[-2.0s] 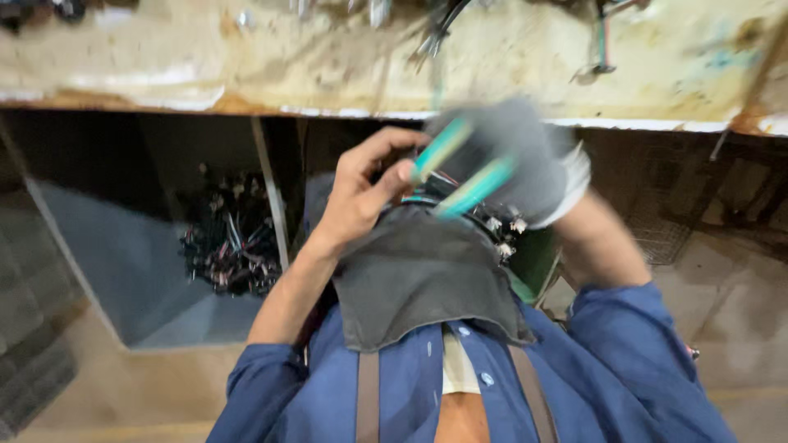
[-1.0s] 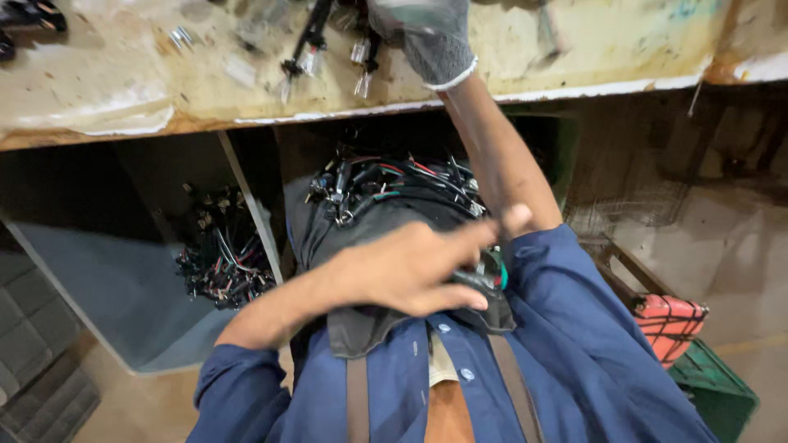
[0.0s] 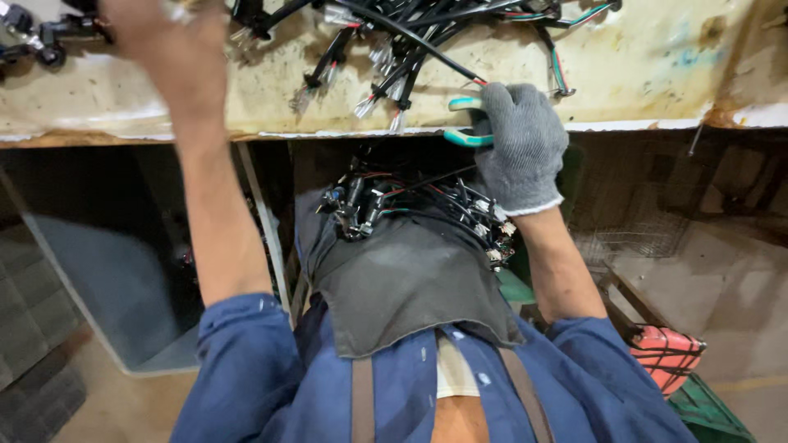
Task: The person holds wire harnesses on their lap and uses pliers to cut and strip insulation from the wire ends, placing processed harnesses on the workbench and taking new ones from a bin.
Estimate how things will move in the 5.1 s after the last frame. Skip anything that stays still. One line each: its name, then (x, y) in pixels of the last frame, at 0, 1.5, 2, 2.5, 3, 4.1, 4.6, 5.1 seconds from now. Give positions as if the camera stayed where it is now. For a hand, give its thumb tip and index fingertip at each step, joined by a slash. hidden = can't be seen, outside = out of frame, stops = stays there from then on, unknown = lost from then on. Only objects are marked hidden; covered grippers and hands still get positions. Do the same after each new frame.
teal-handled pliers: (470, 123) (541, 31) (510, 102) (472, 108) (446, 196) (494, 132) (464, 102) (508, 96)
black wire harness: hidden hidden (410, 77) (390, 85) (404, 76) hidden hidden hidden
black wire harness: hidden hidden hidden hidden hidden (439, 43) (445, 49) (456, 46)
black ignition switch barrel: hidden hidden (217, 10) (420, 184) (389, 203) hidden hidden hidden
left hand: outside (386, 187)/(399, 163) (231, 38)/(211, 15) (423, 209)/(431, 170) (406, 201)/(411, 185) (39, 251)/outside unknown
right hand: (480, 108)/(487, 85) (564, 23)/(576, 8) (509, 108)/(530, 71) (493, 117)/(499, 99) (415, 212)/(422, 194) (487, 117)/(490, 101) (473, 102)/(487, 75) (491, 88)/(498, 83)

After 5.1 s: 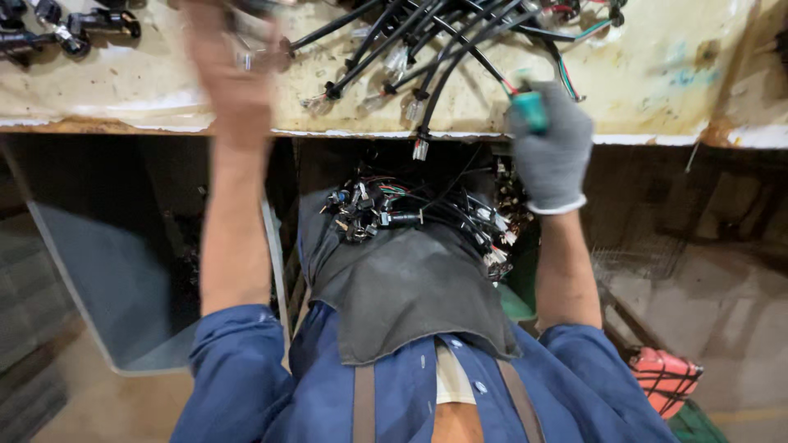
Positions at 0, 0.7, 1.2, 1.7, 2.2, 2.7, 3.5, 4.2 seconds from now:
teal-handled pliers: (529, 107) (488, 191) (523, 168) (484, 125) (467, 24) (491, 89) (459, 135) (455, 192)
black wire harness: (480, 57) (433, 110) (427, 110) (415, 101) (454, 221) hidden hidden hidden
black wire harness: hidden hidden hidden hidden hidden (504, 24) (456, 82) (356, 120)
black ignition switch barrel: (250, 15) (414, 191) (379, 198) (379, 190) (381, 215) hidden hidden hidden
black ignition switch barrel: hidden hidden hidden hidden hidden outside (292, 110) (368, 197)
left hand: (319, 16)/outside (434, 196)/(438, 163) (405, 203)/(401, 177) (374, 197)/(374, 163) (381, 218)/(387, 181) (207, 20)/(196, 8) unknown
right hand: (512, 99)/(519, 95) (454, 185)/(456, 170) (452, 187)/(448, 169) (436, 137)/(435, 124) (489, 2)/outside (503, 93)/(508, 80) (474, 129)/(477, 116) (431, 214)/(435, 190)

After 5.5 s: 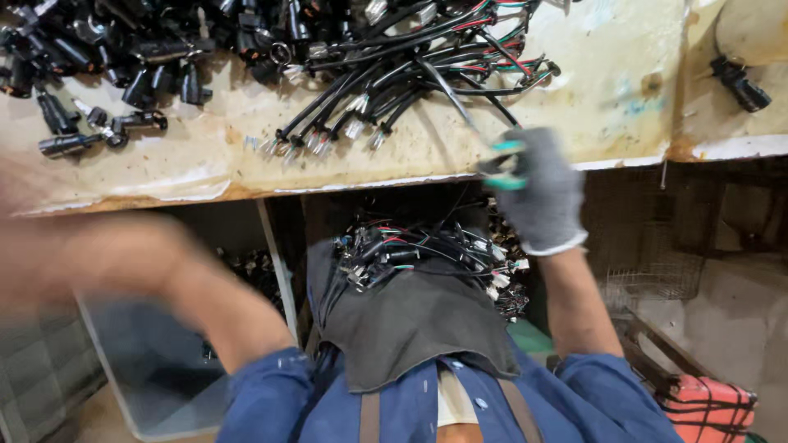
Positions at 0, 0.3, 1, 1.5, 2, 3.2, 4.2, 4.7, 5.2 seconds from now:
teal-handled pliers: (505, 166) (477, 168) (483, 163) (493, 228) (450, 242) (494, 224) (468, 88) (340, 95) (531, 145)
black wire harness: (449, 96) (462, 93) (453, 88) (435, 133) (421, 134) (419, 155) (454, 271) hidden hidden
black ignition switch barrel: hidden hidden (291, 1) (415, 228) (411, 227) (406, 230) hidden hidden hidden
left hand: (75, 263)/outside (339, 5)/outside outside (420, 226)/(432, 213) (424, 225)/(431, 214) (423, 226)/(428, 213) (392, 257)/(404, 218) (364, 201)/(353, 192) (232, 48)/(223, 62)
right hand: (490, 165)/(510, 136) (475, 163)/(486, 147) (482, 158)/(497, 134) (456, 214)/(448, 191) (443, 216)/(448, 199) (453, 215)/(461, 204) (439, 83)/(442, 78) (373, 100)/(363, 84) (483, 143)/(490, 121)

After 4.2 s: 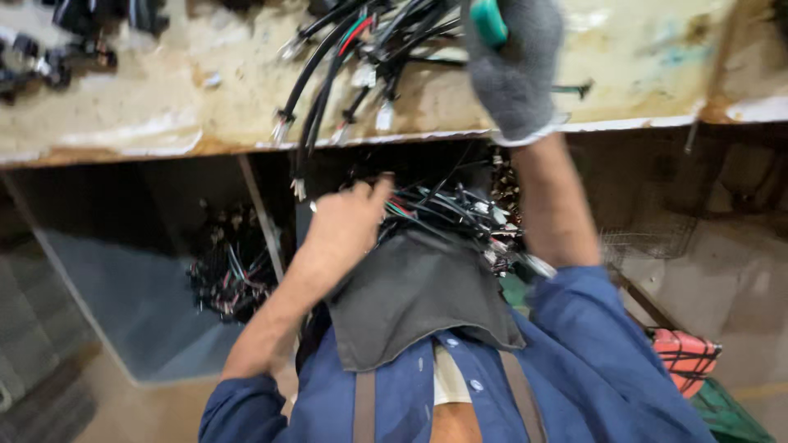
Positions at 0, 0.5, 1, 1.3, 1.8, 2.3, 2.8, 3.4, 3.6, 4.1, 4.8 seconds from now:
teal-handled pliers: (488, 21) (332, 25) (559, 96) (477, 116) (544, 141) (608, 208) (473, 50) (453, 119) (459, 106) (454, 120) (566, 58)
black wire harness: hidden hidden (471, 48) (473, 31) (475, 68) (343, 198) (466, 248) hidden hidden hidden hidden
black wire harness: hidden hidden hidden hidden hidden hidden hidden (394, 45) (388, 30) (400, 46) outside
black ignition switch barrel: hidden hidden hidden (194, 18) (415, 195) (398, 216) (364, 197) hidden hidden hidden hidden
black ignition switch barrel: outside outside outside outside outside outside outside outside outside (15, 91) (393, 182)
left hand: (390, 218)/(404, 176) (361, 157)/(348, 146) outside (229, 52)/(187, 9) (424, 202)/(443, 186) (413, 216)/(417, 193) (390, 240)/(394, 199) (195, 88)/(193, 83) outside (30, 125)/(0, 81) (401, 198)/(415, 156)
right hand: (453, 12)/(457, 7) (372, 32)/(360, 11) (502, 92)/(514, 64) (470, 105)/(486, 91) (491, 127)/(495, 114) (475, 200)/(471, 173) (489, 60)/(499, 23) (463, 116)/(467, 88) (463, 105)/(471, 80) (485, 126)/(473, 90) (519, 74)/(541, 32)

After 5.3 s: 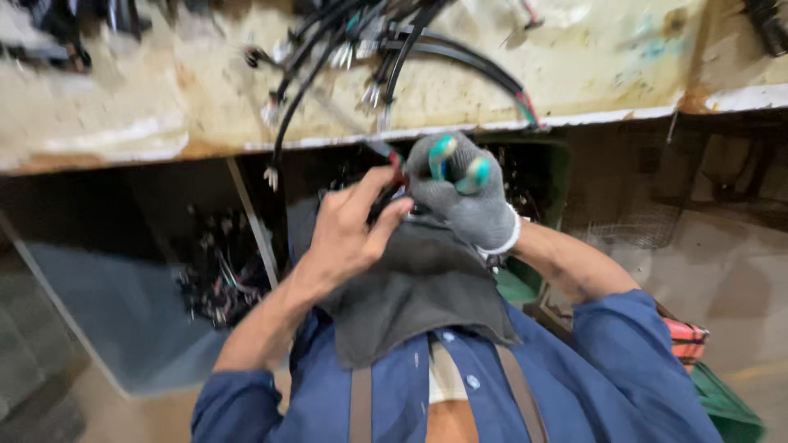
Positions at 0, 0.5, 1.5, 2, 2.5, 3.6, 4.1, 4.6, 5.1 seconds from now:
teal-handled pliers: (458, 165) (585, 218) (543, 9) (512, 142) (513, 113) (660, 203) (458, 38) (609, 4) (463, 89)
black wire harness: (332, 111) (316, 129) hidden hidden hidden hidden hidden hidden hidden
black wire harness: hidden hidden outside (452, 60) (459, 44) (423, 95) (436, 133) (444, 201) hidden
left hand: (404, 200)/(401, 178) (396, 212)/(399, 189) (276, 57)/(272, 48) unknown
right hand: (412, 194)/(412, 178) (459, 196)/(459, 178) (551, 13)/outside (509, 121)/(527, 110) (511, 113)/(521, 95) (470, 183)/(482, 185) (441, 48)/(445, 52) outside (467, 84)/(484, 62)

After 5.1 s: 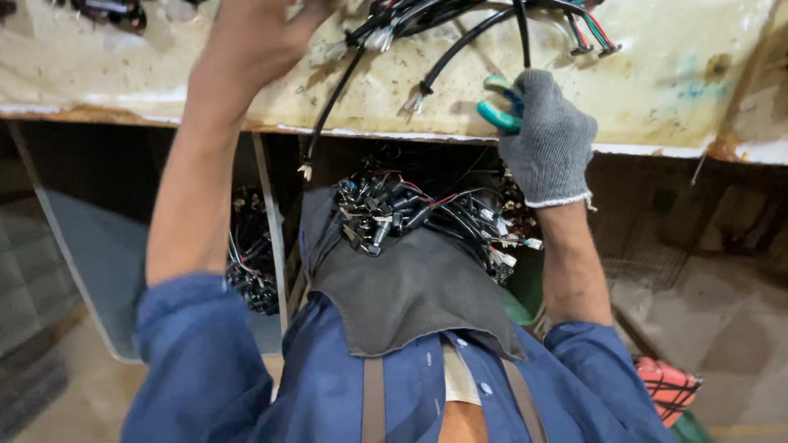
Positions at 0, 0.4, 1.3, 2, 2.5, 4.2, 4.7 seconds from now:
teal-handled pliers: (501, 105) (466, 273) (610, 247) (503, 149) (616, 71) (335, 131) (505, 57)
black wire harness: (522, 31) (462, 143) (361, 131) hidden hidden hidden hidden
black wire harness: hidden hidden hidden (532, 48) (533, 40) (455, 251) (456, 242)
black wire harness: hidden hidden hidden hidden hidden (366, 45) (461, 59)
black ignition switch barrel: hidden (431, 200) (413, 219) hidden hidden hidden hidden
black ignition switch barrel: hidden hidden hidden hidden (323, 19) (380, 234) (393, 245)
left hand: (340, 7)/outside (427, 196)/(437, 179) (416, 224)/(432, 206) (341, 19)/outside (323, 8)/outside (416, 278)/(402, 261) unknown
right hand: (506, 100)/(527, 82) (467, 224)/(473, 220) (490, 183)/(494, 174) (518, 127)/(523, 112) (563, 90)/(572, 68) (346, 98)/(336, 81) (531, 47)/(530, 24)

